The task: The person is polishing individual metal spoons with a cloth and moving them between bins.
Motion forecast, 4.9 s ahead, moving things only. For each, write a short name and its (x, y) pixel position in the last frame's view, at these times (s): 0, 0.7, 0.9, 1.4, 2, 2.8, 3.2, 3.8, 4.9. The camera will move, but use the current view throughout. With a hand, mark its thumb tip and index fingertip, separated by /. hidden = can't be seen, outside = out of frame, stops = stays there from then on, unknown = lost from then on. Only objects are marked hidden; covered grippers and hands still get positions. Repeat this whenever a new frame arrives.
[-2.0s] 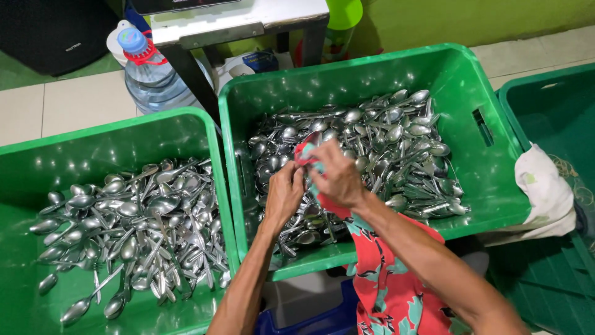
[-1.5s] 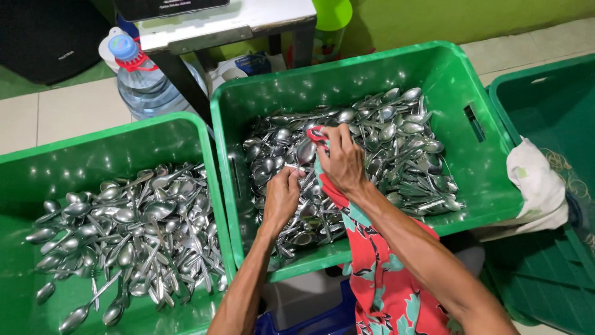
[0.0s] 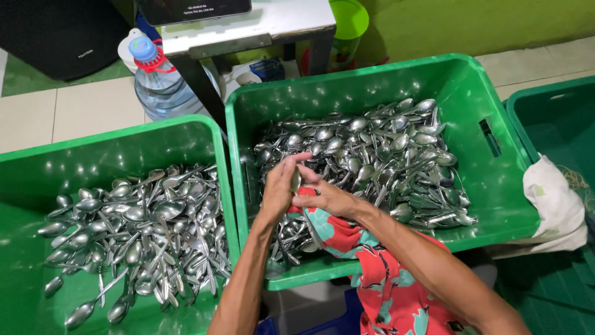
red floral cloth: (377, 261) (383, 272) (385, 271) (383, 253) (383, 246) (383, 247) (380, 245) (380, 259) (380, 251)
metal spoon: (297, 186) (289, 183) (276, 179) hidden hidden hidden hidden hidden hidden
metal spoon: hidden hidden hidden hidden hidden hidden (280, 173) (312, 173) (302, 175)
left hand: (293, 158)/(312, 153) (282, 151)/(301, 151) (255, 148)/(281, 153) (119, 133)/(87, 125) (298, 181)/(298, 183) (293, 172)/(296, 168) (296, 183)/(288, 188) (303, 185)/(311, 192) (295, 176)/(304, 181)
right hand: (285, 204)/(281, 176) (292, 192)/(283, 181) (293, 214)/(279, 202) (346, 139)/(347, 151) (354, 131)/(356, 131) (358, 132)/(361, 133) (356, 136)/(362, 120) (328, 158)/(328, 148) (353, 136)/(359, 127)

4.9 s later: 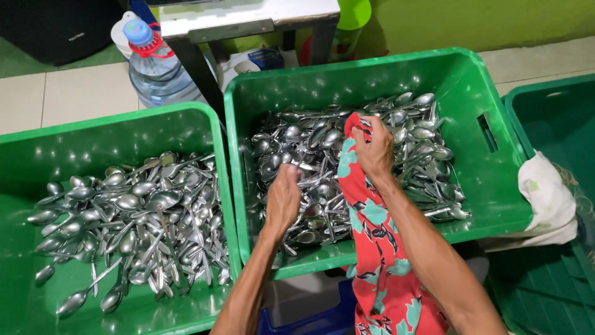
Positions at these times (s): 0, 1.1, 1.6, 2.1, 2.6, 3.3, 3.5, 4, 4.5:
red floral cloth: (378, 245) (375, 247) (378, 259) (373, 253) (376, 254) (376, 257) (377, 264) (383, 273) (380, 265)
metal spoon: (302, 168) (302, 167) (304, 166) (308, 155) (301, 149) (274, 198) (291, 192) (260, 176) (296, 206)
left hand: (296, 169)/(304, 175) (308, 181)/(310, 187) (300, 175)/(305, 179) (311, 179)/(306, 158) (293, 155)/(281, 145) (239, 144)/(272, 148) (264, 146)/(295, 149) (227, 141)/(248, 132) (282, 148)/(308, 160)
right hand: (353, 131)/(358, 122) (336, 139)/(336, 132) (309, 157)/(306, 148) (315, 144)/(324, 143) (308, 161)/(309, 170) (309, 170)/(318, 206) (301, 169)/(292, 151) (292, 208)/(273, 192) (298, 164)/(295, 153)

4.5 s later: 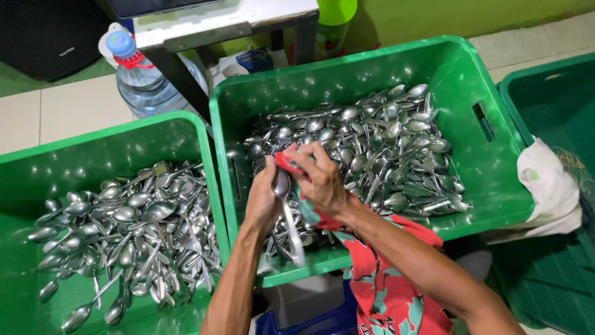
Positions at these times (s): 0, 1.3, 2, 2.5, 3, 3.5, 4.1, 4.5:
red floral cloth: (377, 265) (371, 256) (370, 253) (369, 263) (371, 247) (365, 242) (364, 237) (363, 237)
metal spoon: (287, 209) (301, 164) (308, 154) (297, 208) hidden hidden hidden hidden
left hand: (270, 152)/(297, 163) (295, 177)/(308, 180) (305, 184)/(305, 160) (282, 160)/(305, 163) (97, 159)/(76, 152) (317, 186)/(310, 185) (297, 173)/(296, 161) (285, 154)/(293, 162)
right hand: (290, 166)/(286, 155) (319, 145)/(318, 138) (300, 151)/(308, 152) (271, 199)/(292, 209) (316, 145)/(303, 149) (318, 142)/(327, 161) (332, 136)/(325, 144) (321, 166)/(306, 146)

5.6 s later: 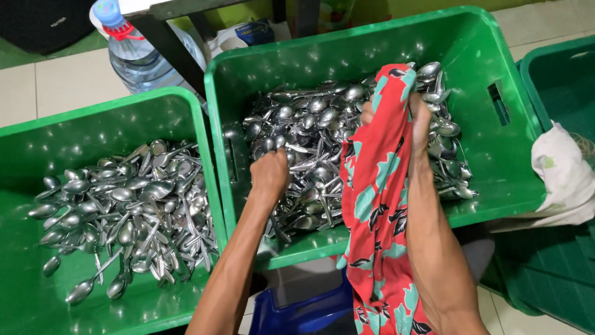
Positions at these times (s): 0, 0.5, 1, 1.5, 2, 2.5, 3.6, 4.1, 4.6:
red floral cloth: (378, 209) (373, 212) (375, 245) (374, 225) (373, 211) (365, 256) (364, 216) (365, 240) (357, 230)
metal spoon: hidden hidden (283, 155) (308, 146) (291, 151) (283, 162) (309, 154) (288, 170) (302, 170)
left hand: (282, 164)/(282, 164) (281, 166)/(281, 172) (285, 158)/(288, 162) (282, 158)/(287, 162) (275, 158)/(278, 162) (285, 165)/(286, 166) (273, 156)/(280, 160) (286, 168)/(290, 169) (316, 188)/(308, 193)
right hand: (409, 92)/(383, 100) (367, 100)/(367, 106) (296, 158)/(304, 146) (334, 131)/(333, 136) (349, 118)/(361, 115) (300, 184)/(280, 148) (345, 120)/(341, 110) (316, 187)/(309, 169) (330, 152)/(327, 161)

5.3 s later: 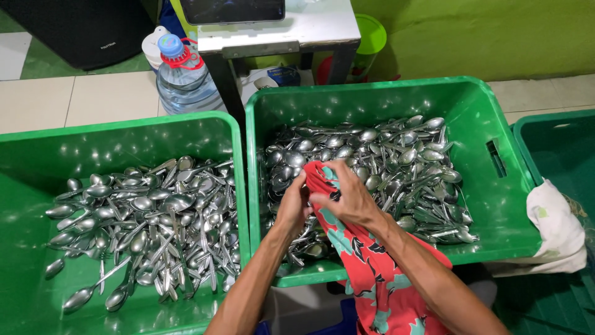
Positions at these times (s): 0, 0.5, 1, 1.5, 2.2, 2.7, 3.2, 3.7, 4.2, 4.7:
red floral cloth: (374, 261) (371, 255) (375, 272) (374, 253) (373, 258) (373, 248) (376, 266) (379, 278) (381, 284) (382, 239)
metal spoon: (311, 186) (319, 185) (314, 169) (326, 180) (313, 169) (322, 171) (329, 165) (304, 206) (305, 215) hidden
left hand: (304, 173)/(317, 175) (302, 173)/(313, 165) (309, 187)/(322, 196) (318, 193)/(328, 202) (310, 183)/(318, 188) (314, 187)/(322, 194) (328, 185)/(308, 180) (281, 159)/(305, 164) (285, 164)/(305, 158) (165, 131)/(170, 129)
right hand: (311, 197)/(322, 167) (331, 167)/(327, 173) (323, 183)/(319, 170) (352, 162)/(353, 146) (333, 170)/(340, 160) (351, 152)/(356, 144) (310, 173)/(314, 184) (310, 239)/(324, 242) (304, 214)/(308, 207) (386, 136)/(385, 143)

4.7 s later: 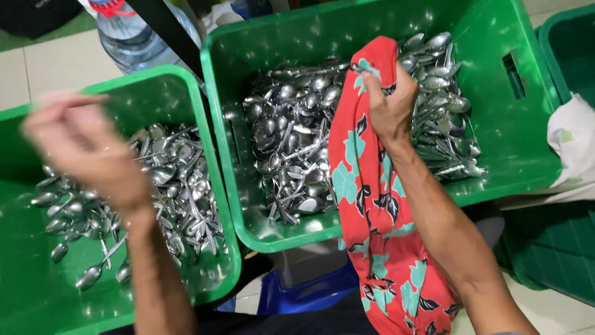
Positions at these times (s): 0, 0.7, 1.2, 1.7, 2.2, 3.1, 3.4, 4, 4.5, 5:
red floral cloth: (372, 195) (375, 192) (371, 195) (375, 225) (373, 212) (372, 198) (369, 222) (371, 223) (375, 236) (372, 225)
metal spoon: hidden hidden (236, 114) (287, 100) (299, 137) (286, 145) (279, 137) (276, 138) (277, 143) (285, 142)
left hand: (79, 107)/(82, 105) (307, 157)/(301, 168) (245, 138)/(247, 140) (273, 141)/(280, 153) (293, 154)/(294, 165) (286, 158)/(283, 165) (275, 144)/(276, 160) (253, 136)/(263, 152) (269, 141)/(277, 156) (276, 132)/(275, 143)
right hand: (370, 73)/(370, 82) (368, 70)/(370, 79) (362, 76)/(371, 87) (308, 130)/(315, 125) (327, 112)/(330, 98) (366, 83)/(368, 93) (308, 130)/(310, 120) (313, 142)/(309, 121) (295, 153)/(289, 129) (314, 164)/(302, 161)

